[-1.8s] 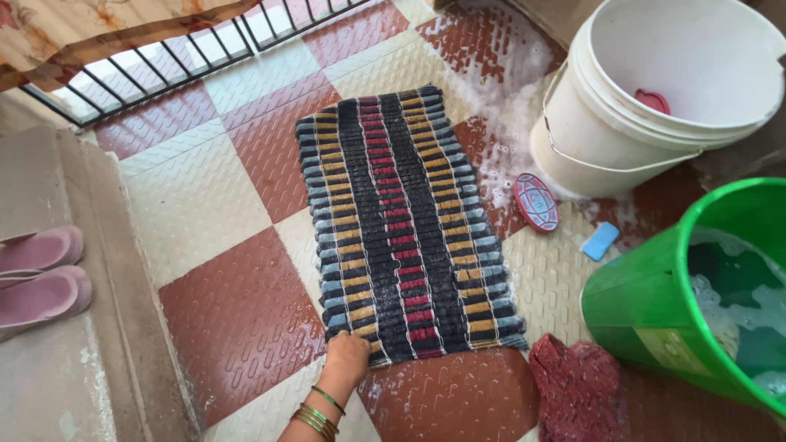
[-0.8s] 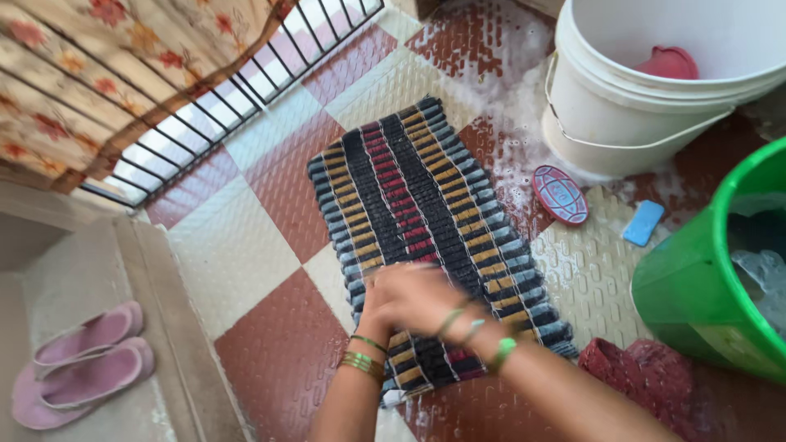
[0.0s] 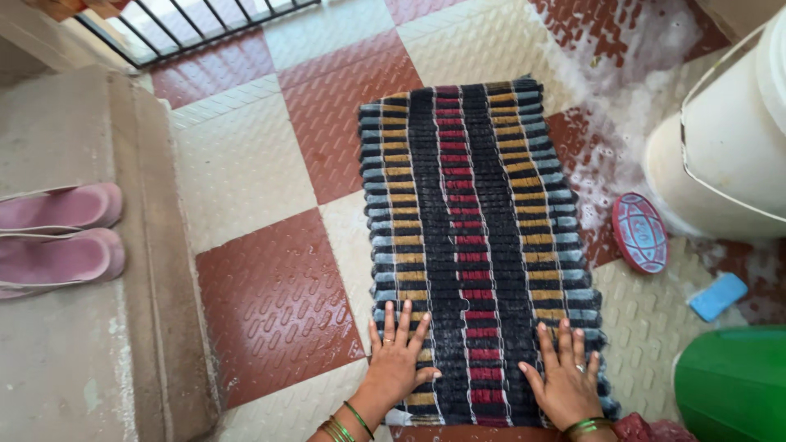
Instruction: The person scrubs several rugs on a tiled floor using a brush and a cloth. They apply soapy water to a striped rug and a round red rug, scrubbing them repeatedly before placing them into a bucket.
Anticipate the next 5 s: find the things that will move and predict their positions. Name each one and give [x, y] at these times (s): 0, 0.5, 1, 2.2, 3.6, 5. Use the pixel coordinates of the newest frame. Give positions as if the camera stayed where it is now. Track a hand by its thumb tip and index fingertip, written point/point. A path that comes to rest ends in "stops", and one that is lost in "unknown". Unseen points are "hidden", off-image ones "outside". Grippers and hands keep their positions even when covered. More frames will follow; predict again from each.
oval red and blue scrub brush: [640, 232] [635, 232] [571, 263] [485, 358] [594, 291] [424, 300]
left hand: [440, 379]/[427, 316] [439, 382]/[427, 318] [441, 385]/[427, 320] [402, 421]/[403, 335] [430, 397]/[412, 328] [418, 404]/[412, 330]
right hand: [523, 365]/[544, 322] [610, 256]/[646, 225] [552, 288]/[583, 243] [468, 381]/[479, 351] [547, 295]/[559, 286] [429, 315]/[431, 290]

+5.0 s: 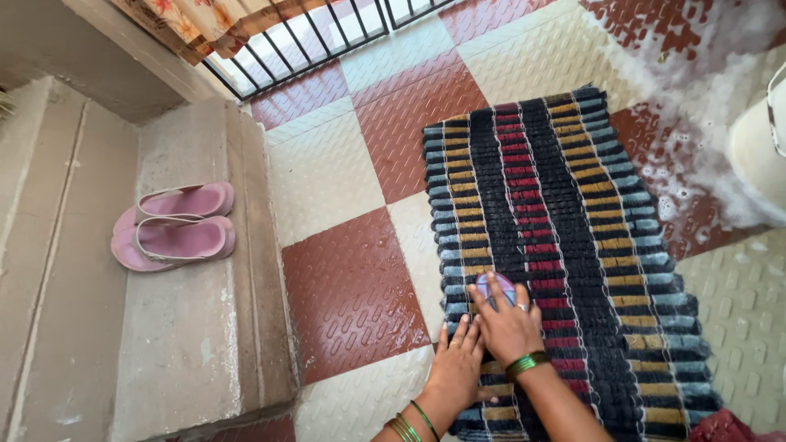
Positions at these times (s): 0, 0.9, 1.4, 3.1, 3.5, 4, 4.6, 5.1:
oval red and blue scrub brush: [497, 296] [617, 268] [523, 344] [664, 305] [564, 310] [579, 284] [689, 265] [657, 249]
left hand: [494, 401]/[485, 327] [491, 405]/[490, 337] [499, 415]/[496, 333] [498, 412]/[482, 327] [498, 417]/[483, 331] [498, 416]/[481, 329] [497, 413]/[480, 326] [505, 417]/[483, 331]
right hand: [503, 312]/[503, 287] [620, 287]/[603, 259] [527, 351]/[536, 317] [630, 330]/[646, 317] [567, 336]/[573, 311] [578, 310]/[586, 297] [646, 286]/[656, 260] [627, 274]/[625, 239]

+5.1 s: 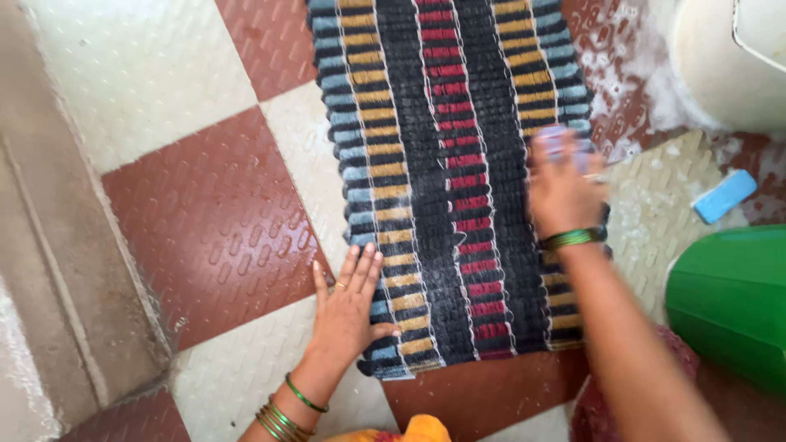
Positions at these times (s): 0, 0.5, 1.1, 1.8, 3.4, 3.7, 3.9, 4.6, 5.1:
oval red and blue scrub brush: [560, 150] [540, 133] [593, 119] [521, 153] [462, 272] [618, 238] [431, 280] [582, 214] [591, 211]
left hand: [398, 336]/[375, 252] [399, 333]/[373, 248] [401, 335]/[376, 250] [401, 335]/[377, 251] [386, 348]/[377, 253] [386, 347]/[376, 254] [386, 349]/[377, 254] [379, 348]/[373, 255] [380, 351]/[372, 258]
right hand: [527, 178]/[531, 137] [510, 165]/[517, 140] [545, 145]/[558, 114] [480, 184]/[514, 150] [466, 294]/[473, 268] [575, 241]/[593, 232] [447, 298]/[455, 278] [551, 238]/[557, 217] [543, 234]/[553, 211]

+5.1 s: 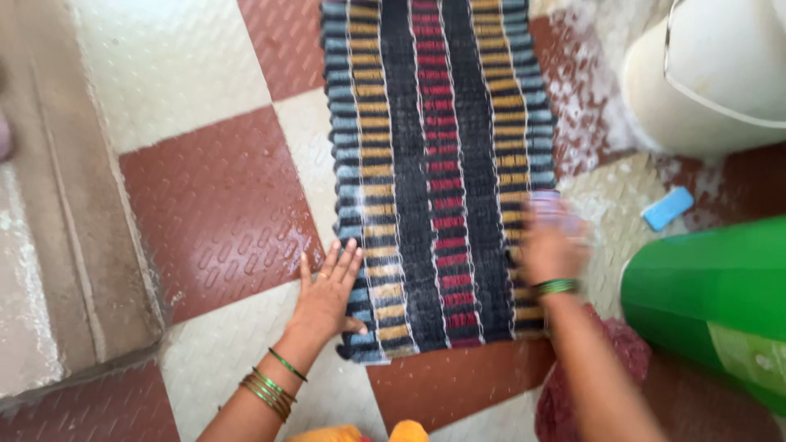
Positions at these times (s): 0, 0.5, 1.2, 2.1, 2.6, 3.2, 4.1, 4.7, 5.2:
oval red and blue scrub brush: [553, 214] [552, 211] [455, 231] [552, 211] [499, 243] [449, 239] [597, 217] [366, 193] [362, 237]
left hand: [361, 337]/[358, 248] [361, 335]/[356, 247] [365, 338]/[359, 248] [364, 340]/[359, 248] [366, 339]/[360, 248] [360, 338]/[359, 248] [365, 331]/[371, 264] [414, 385]/[410, 326] [413, 395]/[406, 329]
right hand: [512, 234]/[521, 215] [512, 233]/[516, 204] [452, 258]/[460, 233] [507, 232]/[536, 210] [481, 267]/[503, 252] [448, 273]/[456, 250] [556, 227]/[562, 200] [389, 207]/[376, 186] [385, 245]/[362, 221]

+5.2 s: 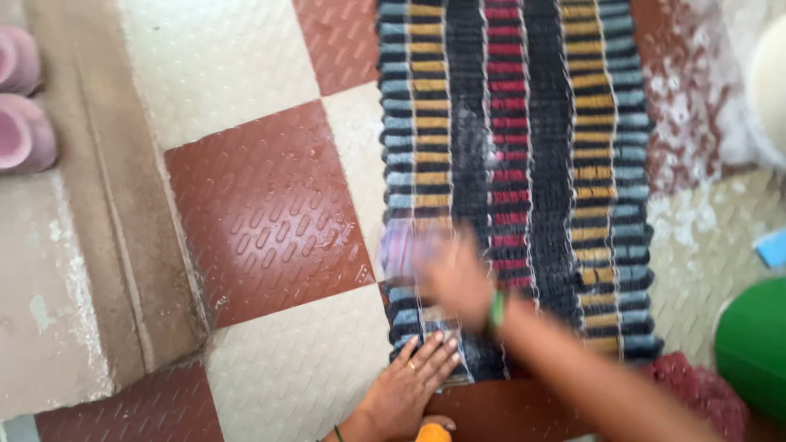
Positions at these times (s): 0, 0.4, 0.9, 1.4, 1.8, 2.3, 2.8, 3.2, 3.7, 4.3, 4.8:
striped woven rug: [510, 172] [510, 172] [510, 172] [510, 172] [527, 199] [575, 281] [552, 276] stops
oval red and blue scrub brush: [411, 249] [432, 129] [433, 114] [602, 98] [555, 122] [500, 256] [460, 262] [546, 215] [574, 179] [424, 291] [433, 259]
left hand: [456, 427]/[453, 353] [450, 423]/[451, 355] [436, 409]/[451, 358] [448, 370]/[465, 331] [453, 384]/[470, 364] [456, 398]/[446, 321] [433, 408]/[429, 326] [464, 386]/[456, 322] [461, 389]/[463, 334] [460, 392]/[459, 339] [458, 394]/[459, 340]
right hand: [436, 259]/[413, 231] [432, 188]/[407, 158] [427, 167]/[403, 136] [565, 136]/[571, 92] [527, 163]/[525, 125] [508, 280]/[495, 249] [474, 293]/[459, 264] [553, 238]/[572, 221] [558, 219]/[560, 187] [470, 262]/[454, 235] [471, 248]/[459, 234]

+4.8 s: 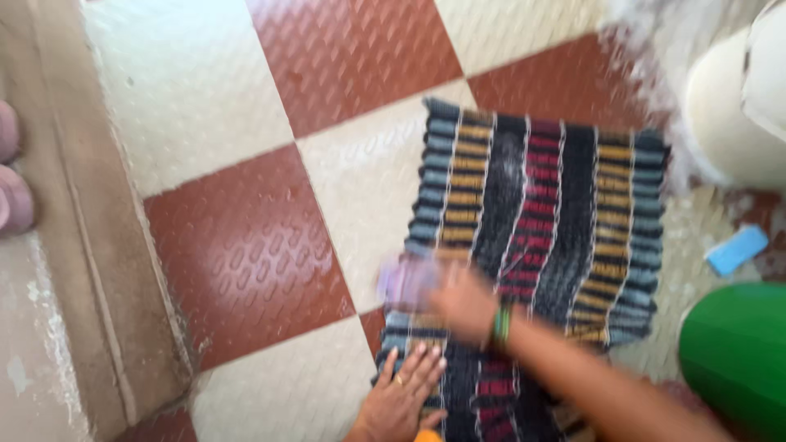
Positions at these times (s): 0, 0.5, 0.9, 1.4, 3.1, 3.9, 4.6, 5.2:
striped woven rug: [518, 285] [523, 285] [526, 279] [538, 285] [520, 321] [513, 328] [512, 324] [514, 317]
oval red and blue scrub brush: [410, 282] [417, 261] [404, 308] [530, 222] [432, 279] [532, 196] [567, 179] [695, 204]
left hand: [446, 414]/[442, 359] [447, 415]/[443, 360] [451, 413]/[446, 357] [425, 301]/[433, 263] [425, 351]/[396, 275] [432, 365]/[399, 279] [430, 365]/[395, 283] [462, 389]/[437, 315]
right hand: [445, 268]/[433, 255] [448, 263]/[430, 248] [431, 302]/[417, 273] [512, 242]/[524, 204] [457, 288]/[464, 269] [538, 217]/[540, 201] [540, 226]/[557, 196] [597, 363]/[580, 300]

